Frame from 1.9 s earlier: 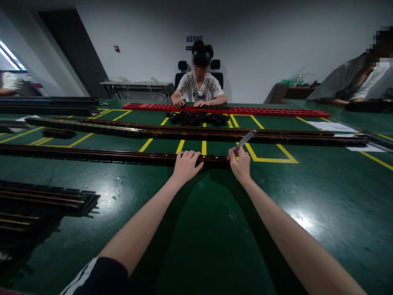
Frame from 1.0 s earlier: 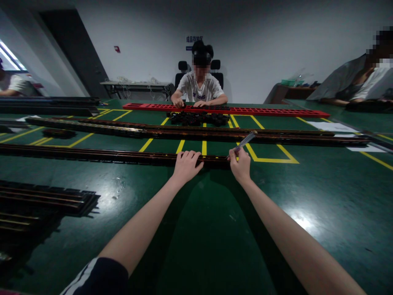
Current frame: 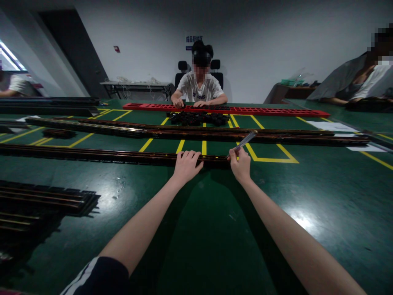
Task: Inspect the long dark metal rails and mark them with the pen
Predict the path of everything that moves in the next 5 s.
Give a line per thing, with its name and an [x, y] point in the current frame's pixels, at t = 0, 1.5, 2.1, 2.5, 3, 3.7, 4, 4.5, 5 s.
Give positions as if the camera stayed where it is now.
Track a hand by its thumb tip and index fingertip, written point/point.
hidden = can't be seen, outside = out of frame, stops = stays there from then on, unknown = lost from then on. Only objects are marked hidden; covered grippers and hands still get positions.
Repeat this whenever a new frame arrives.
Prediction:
long dark metal rail: [114, 156] [114, 156] [114, 156] [112, 156] [110, 156] [113, 154] [119, 155] stops
marking pen: [243, 143] [243, 143] [247, 142] [249, 142] [239, 153] [225, 167] [223, 165] [224, 165] [220, 166]
left hand: [203, 161]/[201, 154] [199, 160]/[201, 155] [199, 160]/[201, 155] [199, 161]/[200, 154] [196, 160]/[197, 154] [195, 161]/[197, 155] [195, 161]/[197, 154] [194, 160]/[197, 152] [193, 158]/[195, 153]

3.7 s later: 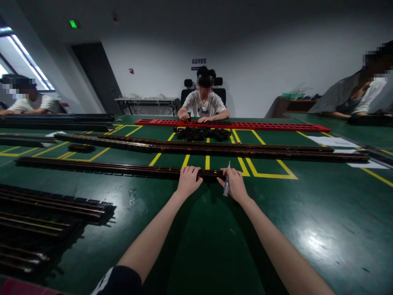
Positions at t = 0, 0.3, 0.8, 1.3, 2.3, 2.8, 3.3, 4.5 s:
long dark metal rail: [130, 170] [135, 170] [136, 172] [137, 172] [157, 174] [158, 173] [168, 174] [175, 174]
right hand: [219, 176]/[222, 177] [219, 178]/[221, 175] [227, 180]/[223, 176] [221, 178]/[220, 176] [228, 179]/[223, 176] [222, 178]/[220, 175] [222, 180]/[220, 176] [220, 178]/[221, 176]

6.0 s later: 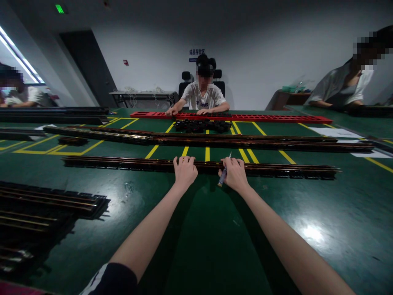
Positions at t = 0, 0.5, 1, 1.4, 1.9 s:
long dark metal rail: [200, 167] [200, 166] [207, 166] [216, 167] [222, 168]

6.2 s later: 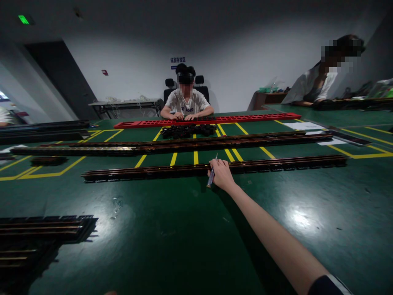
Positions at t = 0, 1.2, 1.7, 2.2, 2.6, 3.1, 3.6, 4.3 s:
long dark metal rail: [220, 169] [219, 169] [223, 168] [226, 168] [233, 167] [235, 168] [236, 167] [242, 167]

